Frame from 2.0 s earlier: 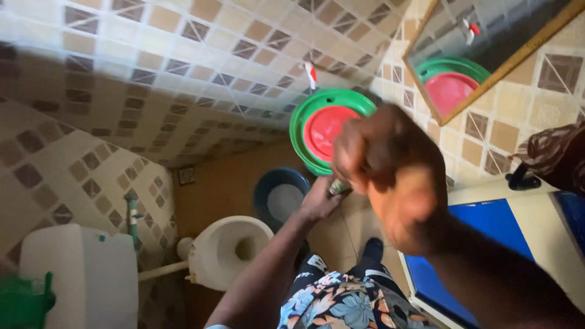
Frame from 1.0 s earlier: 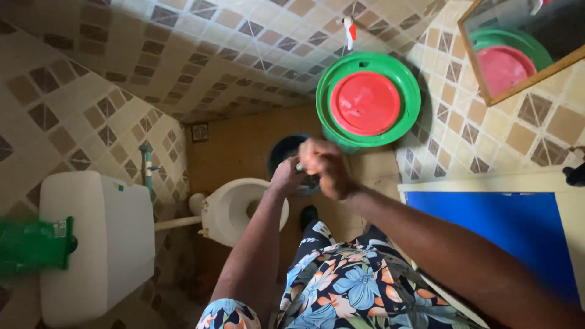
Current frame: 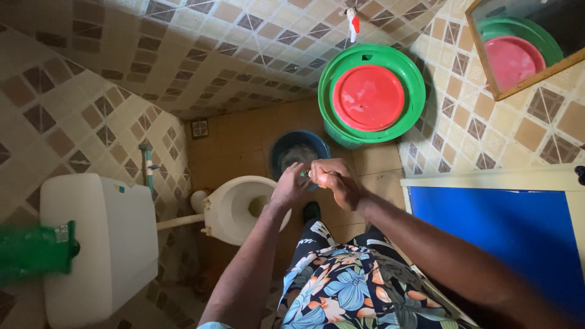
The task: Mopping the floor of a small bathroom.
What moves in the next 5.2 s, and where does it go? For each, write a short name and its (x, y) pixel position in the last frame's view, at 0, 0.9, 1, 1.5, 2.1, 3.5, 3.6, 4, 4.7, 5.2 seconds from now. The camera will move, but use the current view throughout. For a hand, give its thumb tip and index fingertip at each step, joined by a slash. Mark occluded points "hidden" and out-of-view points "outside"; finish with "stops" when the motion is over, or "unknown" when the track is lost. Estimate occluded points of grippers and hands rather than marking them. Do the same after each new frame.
mop with green floral handle: (307, 174) (423, 195) (447, 200) (482, 243) (414, 231) (494, 293) (500, 299) (445, 296) (466, 318) outside
left hand: (310, 183)/(309, 166) (409, 189)/(405, 181) (454, 207)/(450, 194) (482, 261)/(487, 238) (415, 255)/(414, 254) (487, 318)/(476, 307) (488, 324)/(477, 311) (454, 319)/(445, 307) outside outside
right hand: (323, 178)/(328, 182) outside outside (531, 284)/(532, 279) (453, 304)/(453, 309) outside outside outside outside outside

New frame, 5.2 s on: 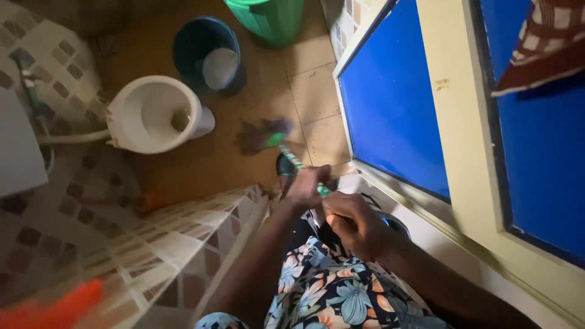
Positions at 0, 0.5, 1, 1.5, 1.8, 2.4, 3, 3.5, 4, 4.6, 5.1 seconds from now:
mop with green floral handle: (296, 163) (309, 186) (328, 190) (299, 183) (301, 181) (313, 180) (362, 170) (277, 94) (282, 93) (272, 81) (255, 84)
left hand: (333, 190)/(326, 182) (350, 218)/(347, 204) (370, 221)/(361, 208) (328, 210)/(328, 205) (333, 201)/(334, 198) (344, 199)/(340, 183) (380, 200)/(393, 186) (304, 127)/(301, 122) (305, 144)/(310, 138) (304, 126)/(296, 123) (296, 124)/(294, 121)
right hand: (329, 220)/(337, 221) (364, 247)/(366, 237) (366, 259)/(379, 259) (351, 247)/(362, 247) (344, 244)/(357, 248) (366, 253)/(365, 245) (425, 263)/(425, 263) (285, 154)/(289, 150) (277, 146)/(286, 159) (282, 133)/(290, 133) (251, 121)/(260, 123)

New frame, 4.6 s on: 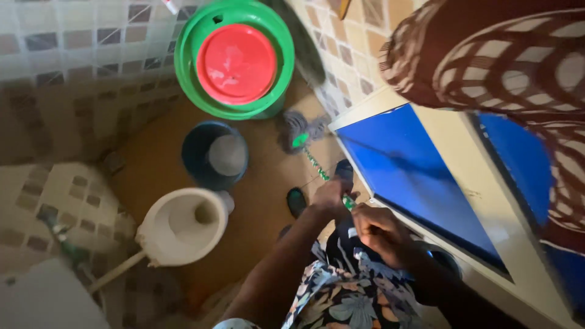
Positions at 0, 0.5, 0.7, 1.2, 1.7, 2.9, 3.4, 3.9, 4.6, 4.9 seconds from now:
mop with green floral handle: (323, 174) (309, 182) (333, 177) (290, 199) (263, 215) (209, 234) (219, 232) (204, 243) (209, 302) (186, 296)
left hand: (356, 200)/(347, 199) (347, 200)/(344, 196) (361, 198)/(357, 198) (326, 211)/(323, 207) (304, 227)/(305, 218) (222, 213)/(218, 205) (229, 213)/(221, 208) (213, 212)/(198, 217) (221, 257)/(229, 260) (201, 247)/(213, 250)
right hand: (365, 237)/(370, 231) (336, 236)/(343, 234) (336, 239)/(351, 241) (342, 237)/(349, 236) (299, 238)/(298, 234) (181, 252)/(193, 253) (167, 270)/(183, 273) (172, 270)/(184, 272) (214, 293)/(205, 271) (194, 308)/(187, 292)

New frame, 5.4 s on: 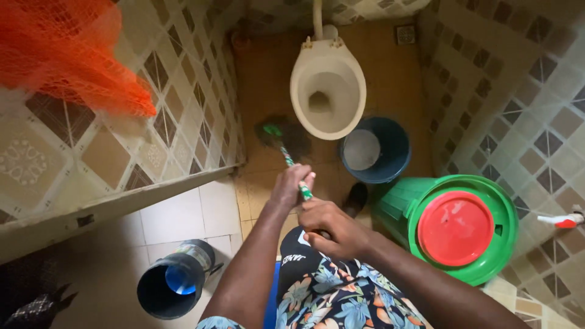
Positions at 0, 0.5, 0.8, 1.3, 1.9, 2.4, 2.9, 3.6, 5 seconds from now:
mop with green floral handle: (291, 164) (307, 158) (281, 133) (295, 139) (287, 108) (356, 153) (338, 120) (280, 158) (323, 184)
blue bucket of soapy water: (375, 150) (375, 150) (375, 150) (375, 150) (375, 150) (375, 150) (375, 150) (375, 150) (348, 157)
left hand: (312, 173)/(306, 177) (327, 177)/(318, 180) (303, 152)/(296, 155) (320, 164)/(310, 167) (303, 127)/(297, 130) (368, 183)/(362, 181) (338, 125)/(332, 128) (297, 142)/(298, 146) (331, 180)/(325, 179)
right hand: (308, 240)/(324, 232) (293, 226)/(310, 224) (285, 202)/(300, 197) (309, 223)/(326, 218) (293, 168)/(306, 165) (348, 195)/(361, 200) (362, 155)/(358, 136) (360, 178)/(344, 172) (354, 182)/(342, 177)

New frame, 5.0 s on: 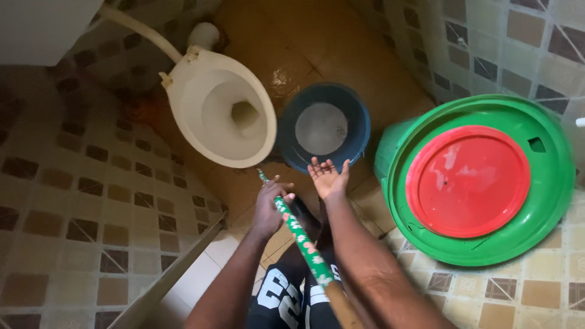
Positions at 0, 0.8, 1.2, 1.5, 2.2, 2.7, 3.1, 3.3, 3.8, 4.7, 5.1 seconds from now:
mop with green floral handle: (284, 211) (295, 195) (293, 201) (277, 204) (311, 268) (322, 288) outside outside outside hidden outside
blue bucket of soapy water: (324, 128) (314, 124) (320, 145) (339, 178) (366, 236) (373, 298) stops
left hand: (293, 197)/(284, 200) (298, 184)/(294, 175) (295, 190)/(289, 182) (282, 200)/(276, 197) (319, 261)/(310, 255) (319, 287)/(327, 280) outside outside outside outside outside
right hand: (349, 159)/(328, 162) (354, 144)/(334, 153) (372, 158)/(346, 166) (402, 193)/(370, 192) (405, 283)/(372, 256) outside/(397, 302) outside unknown

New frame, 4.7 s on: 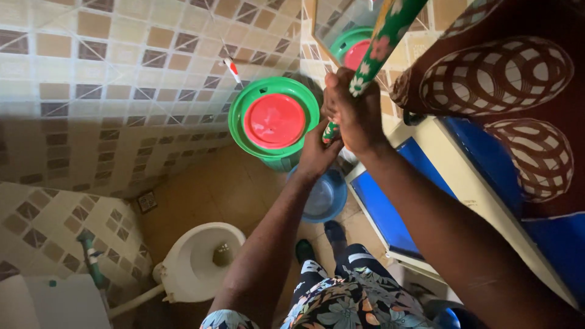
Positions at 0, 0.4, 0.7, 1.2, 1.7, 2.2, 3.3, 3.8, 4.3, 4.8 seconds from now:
mop with green floral handle: (330, 131) (344, 139) (349, 127) (350, 143) (361, 148) (338, 148) (319, 186) (317, 189) (314, 198) (309, 203)
left hand: (341, 140)/(338, 124) (331, 154)/(328, 143) (335, 150)/(336, 140) (363, 152)/(358, 162) (374, 159)/(375, 158) (346, 152)/(348, 145) (338, 185)/(341, 180) (327, 195)/(327, 182) (323, 195)/(320, 186) (318, 201)/(317, 195)
right hand: (331, 78)/(344, 101) (321, 129)/(330, 143) (325, 112)/(332, 133) (344, 90)/(352, 120) (355, 96)/(367, 125) (335, 116)/(345, 133) (323, 179)/(318, 180) (319, 179)/(322, 186) (307, 185)/(315, 196) (305, 192)/(310, 201)

